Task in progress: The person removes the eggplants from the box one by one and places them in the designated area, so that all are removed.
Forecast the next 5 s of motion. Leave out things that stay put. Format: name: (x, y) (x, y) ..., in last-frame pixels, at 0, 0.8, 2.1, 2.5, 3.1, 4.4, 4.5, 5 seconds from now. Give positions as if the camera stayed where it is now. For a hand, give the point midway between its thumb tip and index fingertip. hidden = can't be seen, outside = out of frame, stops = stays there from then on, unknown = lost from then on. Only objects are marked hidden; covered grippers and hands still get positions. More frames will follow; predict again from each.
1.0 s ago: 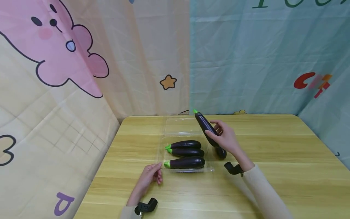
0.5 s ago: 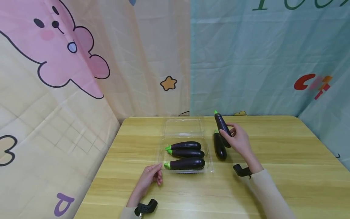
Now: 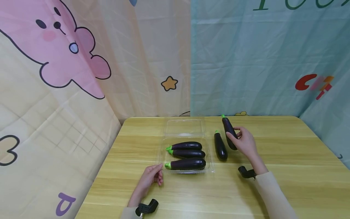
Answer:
dark purple eggplant: (230, 133) (231, 142) stops
right hand: (230, 131) (231, 139) (231, 139) (232, 138) (226, 133) (183, 160) (183, 161) (183, 165)

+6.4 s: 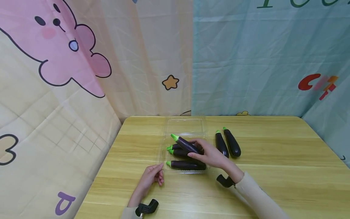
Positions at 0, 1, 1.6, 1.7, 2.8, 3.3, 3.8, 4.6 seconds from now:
dark purple eggplant: (189, 147) (199, 141) (210, 137) (212, 137) (240, 130) (244, 137) (242, 142) (241, 145)
right hand: (188, 149) (197, 142) (209, 138) (211, 138) (240, 131) (245, 134) (243, 138) (242, 141)

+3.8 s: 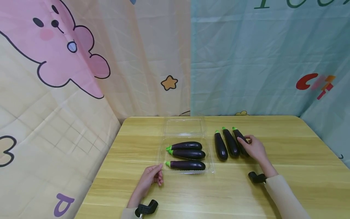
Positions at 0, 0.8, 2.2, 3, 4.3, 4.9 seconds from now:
right hand: (242, 138) (241, 141) (234, 134) (186, 152) (188, 157) (187, 152)

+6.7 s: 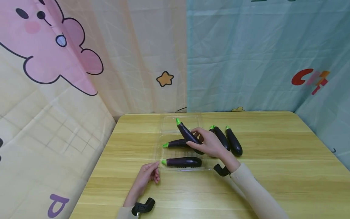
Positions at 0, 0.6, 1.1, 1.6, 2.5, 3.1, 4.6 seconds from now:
dark purple eggplant: (190, 137) (196, 134) (205, 131) (215, 128) (233, 125) (241, 127) (244, 136)
right hand: (188, 139) (194, 135) (202, 132) (213, 128) (233, 124) (241, 125) (242, 132)

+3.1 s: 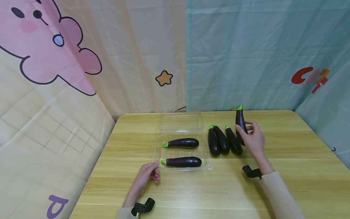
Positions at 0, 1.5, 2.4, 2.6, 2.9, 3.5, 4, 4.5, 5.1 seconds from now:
dark purple eggplant: (241, 126) (244, 135) (243, 137) (243, 137) (243, 138) (244, 139) stops
right hand: (241, 124) (242, 132) (241, 135) (241, 135) (241, 136) (243, 139) (245, 139) (247, 139) (246, 133)

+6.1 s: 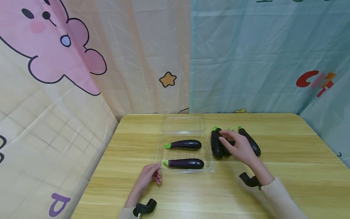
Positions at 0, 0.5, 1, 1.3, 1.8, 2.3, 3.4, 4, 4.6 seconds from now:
dark purple eggplant: (185, 164) (185, 164) (185, 164) (185, 164) (185, 164) (185, 164) (185, 162) (185, 159) (183, 154)
right hand: (219, 136) (201, 146) (189, 151) (187, 156) (185, 159) (184, 163) (186, 164) (186, 162) (184, 156)

